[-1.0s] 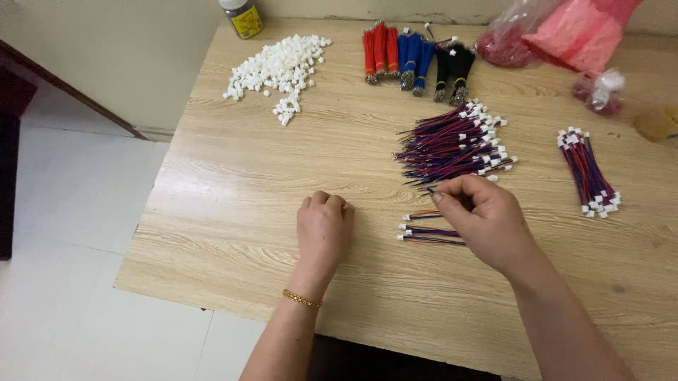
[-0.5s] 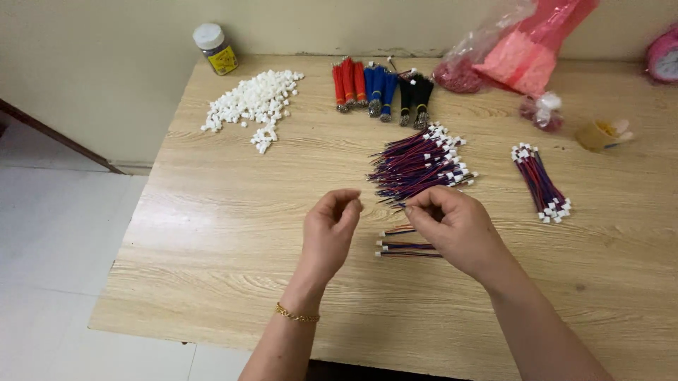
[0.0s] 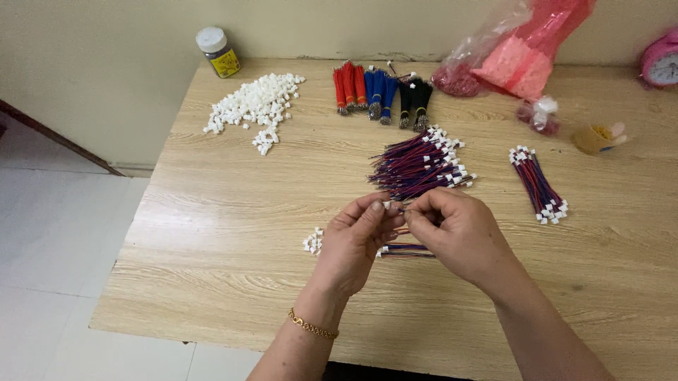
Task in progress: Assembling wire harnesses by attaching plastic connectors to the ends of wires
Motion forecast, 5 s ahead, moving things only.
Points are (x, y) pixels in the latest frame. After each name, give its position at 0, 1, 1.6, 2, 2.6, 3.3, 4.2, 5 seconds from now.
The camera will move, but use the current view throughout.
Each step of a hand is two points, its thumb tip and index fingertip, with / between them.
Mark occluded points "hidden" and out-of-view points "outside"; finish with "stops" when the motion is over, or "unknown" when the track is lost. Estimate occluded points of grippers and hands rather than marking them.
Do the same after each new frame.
small white plastic connector: (387, 204) (390, 213) (391, 214) (392, 214) (397, 214) (387, 208) (390, 211) hidden
left hand: (378, 205)/(388, 196) (381, 211)/(390, 204) (379, 213)/(386, 205) (382, 213)/(388, 204) (391, 213)/(394, 205) (380, 207)/(384, 200) (381, 210)/(385, 204) (388, 223)/(392, 217)

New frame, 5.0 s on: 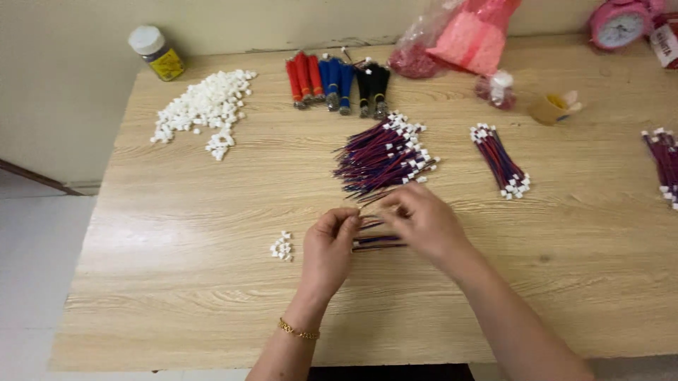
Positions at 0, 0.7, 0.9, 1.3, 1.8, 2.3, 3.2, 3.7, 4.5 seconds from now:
red, blue and black wire harness: (375, 212) (385, 230) stops
red, blue and black wire harness: hidden (383, 188) (387, 187) (391, 222) (406, 213) (397, 235) (376, 213) (370, 227) (364, 222)
left hand: (355, 219)/(358, 213) (369, 248)/(367, 235) (367, 237)/(368, 226) (390, 222)/(388, 205) (370, 227)/(380, 227) (380, 240)/(384, 241) (362, 216)/(361, 212) (358, 225)/(361, 224) (286, 236)/(286, 229)
right hand: (386, 218)/(383, 207) (413, 191)/(417, 184) (420, 189)/(421, 183) (404, 235)/(401, 225) (443, 204)/(439, 203) (428, 227)/(421, 208) (374, 214)/(370, 225) (377, 224)/(363, 220) (370, 226)/(370, 235)

